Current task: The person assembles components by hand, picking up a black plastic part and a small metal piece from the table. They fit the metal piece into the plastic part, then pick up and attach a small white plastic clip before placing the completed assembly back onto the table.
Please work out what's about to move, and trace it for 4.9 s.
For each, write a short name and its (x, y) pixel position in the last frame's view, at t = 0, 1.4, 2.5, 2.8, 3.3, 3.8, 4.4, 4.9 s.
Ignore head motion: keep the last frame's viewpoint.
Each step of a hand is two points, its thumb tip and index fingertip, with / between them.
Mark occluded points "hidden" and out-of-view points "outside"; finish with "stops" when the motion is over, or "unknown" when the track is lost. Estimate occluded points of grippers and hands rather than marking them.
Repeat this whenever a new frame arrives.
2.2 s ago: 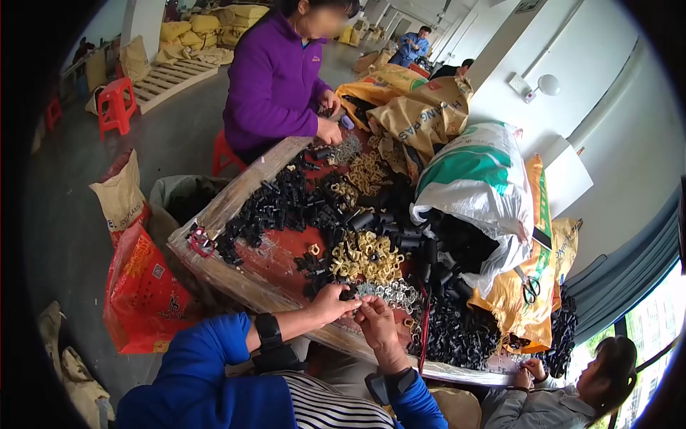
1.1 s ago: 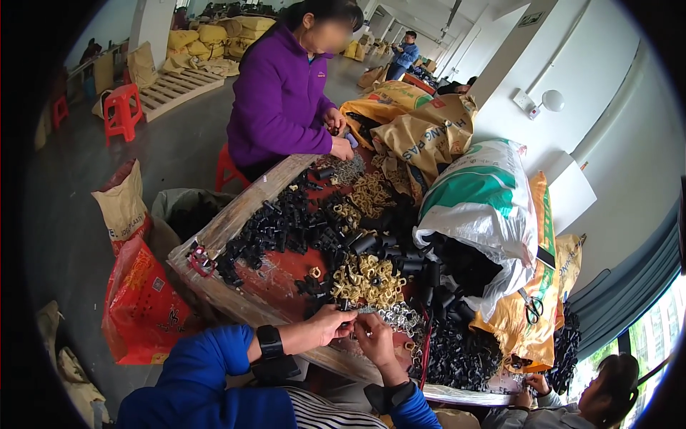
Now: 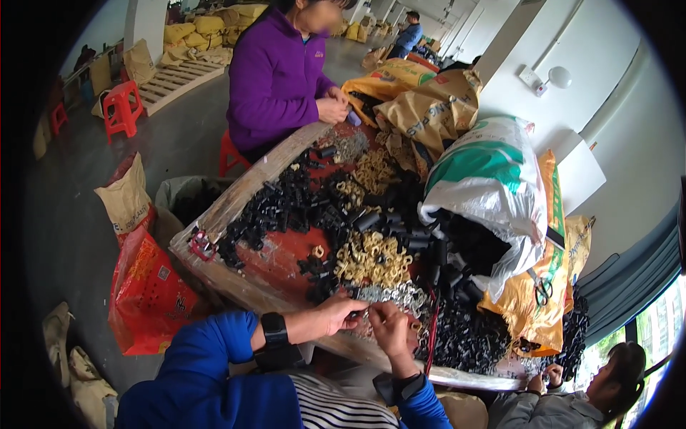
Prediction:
black plastic core part: (357, 313) (359, 325) (360, 314) (361, 313) (362, 297) (367, 301) (365, 301) (369, 295)
silver metal clip: hidden hidden hidden hidden (388, 294) (374, 304) (371, 305) (380, 303)
left hand: (367, 303)/(366, 302) (365, 314)/(368, 318) (358, 308)/(363, 310) (357, 307)/(362, 310) (360, 292)/(362, 295) (362, 294)/(365, 298) (360, 294)/(366, 298) (364, 291)/(369, 292)
right hand: (373, 311)/(374, 307) (368, 327)/(369, 322) (395, 299)/(398, 297) (397, 298)/(400, 298) (390, 295)/(392, 293) (373, 311)/(373, 307) (372, 309)/(372, 305) (382, 303)/(381, 304)

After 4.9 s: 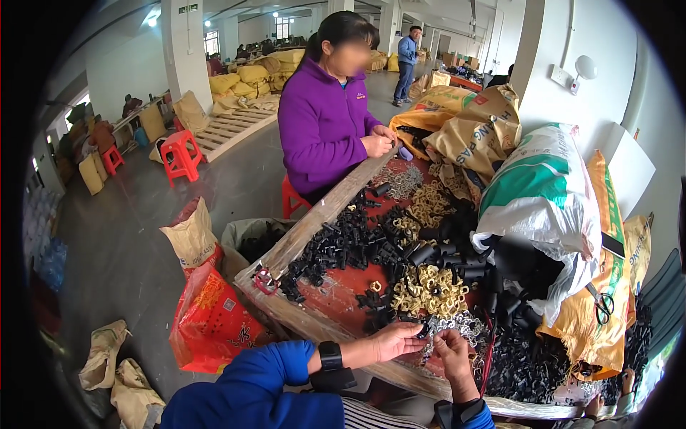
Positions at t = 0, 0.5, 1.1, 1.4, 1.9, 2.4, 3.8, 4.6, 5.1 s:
black plastic core part: (423, 331) (419, 340) (418, 335) (414, 343) (422, 346) (427, 342) (409, 336) (410, 333) (411, 330)
cream plastic clip: hidden hidden hidden hidden hidden hidden (434, 310) (423, 333) (424, 332)
left hand: (417, 328)/(423, 328) (413, 335)/(419, 336) (414, 327)/(417, 328) (416, 335)/(419, 337) (413, 339)/(422, 342) (417, 337)/(423, 341) (404, 331)/(410, 334) (404, 331)/(410, 332) (404, 326)/(410, 326)
right hand: (435, 338)/(435, 340) (428, 346)/(427, 352) (429, 342)/(429, 347) (438, 346)/(438, 350) (438, 345)/(438, 350) (432, 345)/(436, 344) (431, 316)/(433, 315) (424, 333)/(420, 337) (431, 331)/(425, 335)

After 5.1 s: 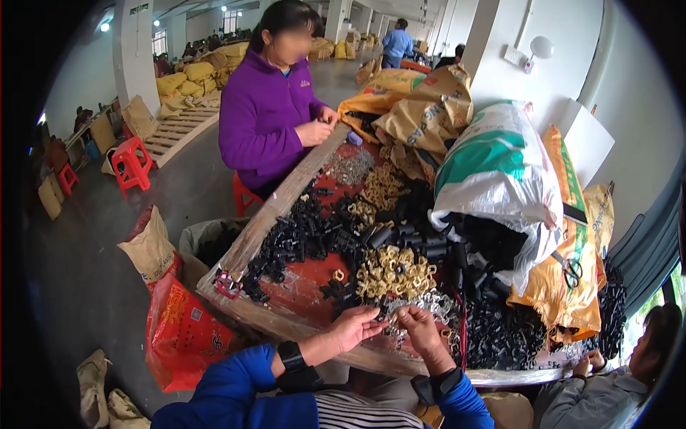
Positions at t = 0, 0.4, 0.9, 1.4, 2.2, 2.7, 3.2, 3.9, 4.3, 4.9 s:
cream plastic clip: (394, 313) (400, 321) (394, 324) (390, 321) (378, 317) (377, 321) (375, 322) (385, 317) (385, 319) (385, 303)
silver metal clip: hidden hidden hidden hidden hidden hidden hidden (412, 313) (396, 320) (397, 312)
left hand: (374, 310)/(379, 309) (383, 320)/(387, 318) (383, 323)/(388, 324) (383, 320)/(388, 320) (371, 313)/(378, 315) (372, 317)/(378, 319) (368, 319)/(374, 321) (381, 315)/(385, 315) (377, 317)/(383, 316) (377, 302)/(383, 301)
right hand: (401, 312)/(397, 316) (406, 315)/(402, 320) (397, 322)/(396, 321) (391, 320)/(394, 319) (431, 304)/(436, 301) (432, 309)/(436, 304) (437, 306)/(439, 300) (416, 321)/(415, 312) (396, 329)/(395, 321) (400, 313)/(398, 306)

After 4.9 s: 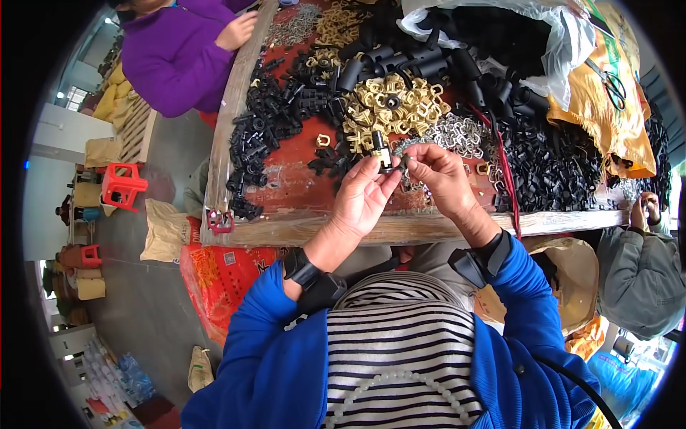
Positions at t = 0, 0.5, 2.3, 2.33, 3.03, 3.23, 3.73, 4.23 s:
black plastic core part: (382, 152) (400, 181) (404, 190) (407, 181) (394, 198) (398, 179) (405, 173) (409, 183)
cream plastic clip: (383, 157) (400, 189) (405, 190) (409, 181) (396, 199) (392, 184) (400, 171) hidden
silver metal clip: (405, 162) (416, 183) hidden hidden hidden hidden hidden hidden
black plastic tube sleeve: hidden hidden (468, 71) (469, 64) (525, 113) (534, 142) (434, 172) (423, 184)
left hand: (372, 159)/(381, 155) (394, 190)/(404, 182) (400, 176)/(409, 173) (401, 177)/(410, 173) (386, 196)/(392, 183) (383, 184)/(388, 172) (397, 171)/(401, 165) unknown
right hand: (409, 163)/(405, 154) (424, 184)/(417, 170) (468, 79)/(478, 61) (467, 80)/(478, 61) (543, 118)/(537, 102) (545, 134)/(526, 120) (432, 172)/(425, 164) (420, 164)/(419, 162)

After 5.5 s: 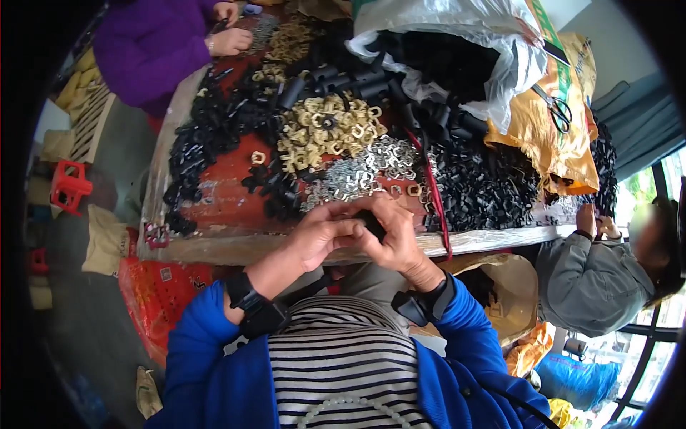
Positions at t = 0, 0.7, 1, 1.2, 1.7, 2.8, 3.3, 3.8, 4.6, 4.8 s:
black plastic core part: hidden hidden hidden hidden (250, 136) (303, 213) (304, 216) (303, 214) (312, 211) (309, 204)
left hand: (355, 220)/(361, 206) (258, 157)/(256, 145) (255, 129)/(250, 111) (257, 126)/(251, 112) (249, 132)/(254, 132) (318, 219)/(314, 213) (306, 219)/(306, 207) (297, 219)/(301, 208) (319, 210)/(319, 203) (318, 207)/(316, 199)
right hand: (357, 230)/(357, 207) (498, 285)/(497, 288) (500, 273)/(508, 270) (504, 259)/(509, 256) (495, 249)/(496, 246) (344, 202)/(342, 197) (351, 201)/(353, 197) (331, 204)/(332, 197) (327, 213)/(325, 220) (328, 206)/(324, 215)

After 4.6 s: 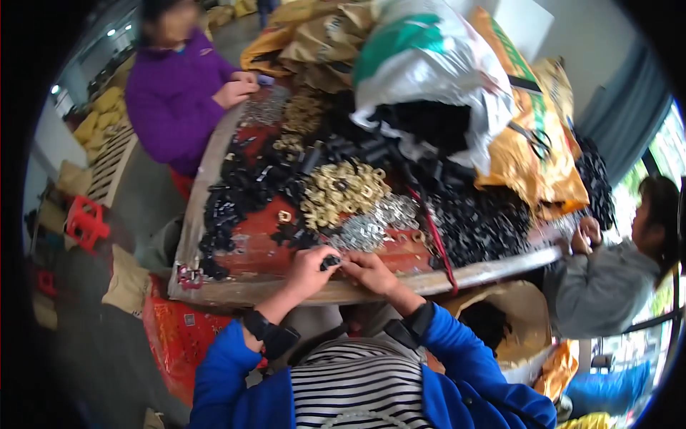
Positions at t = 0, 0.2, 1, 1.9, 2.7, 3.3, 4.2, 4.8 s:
black plastic core part: (330, 262) (327, 256) (330, 248) (329, 243) (331, 242) (327, 238) (332, 247) (331, 251)
small metal spring: (343, 263) (340, 256) (345, 250) (340, 244) (342, 248) (345, 247) (346, 252) (349, 254)
left hand: (336, 261)/(335, 255) (334, 259)/(333, 252) (342, 253)/(339, 248) (338, 243)/(329, 240) (342, 244)/(332, 239) (338, 240)/(327, 235) (344, 248)/(339, 248) (346, 249)/(345, 253)
right hand: (343, 263)/(341, 269) (343, 257)/(340, 265) (352, 248)/(350, 254) (345, 245)/(343, 252) (347, 248)/(347, 255) (347, 248)/(349, 256) stops

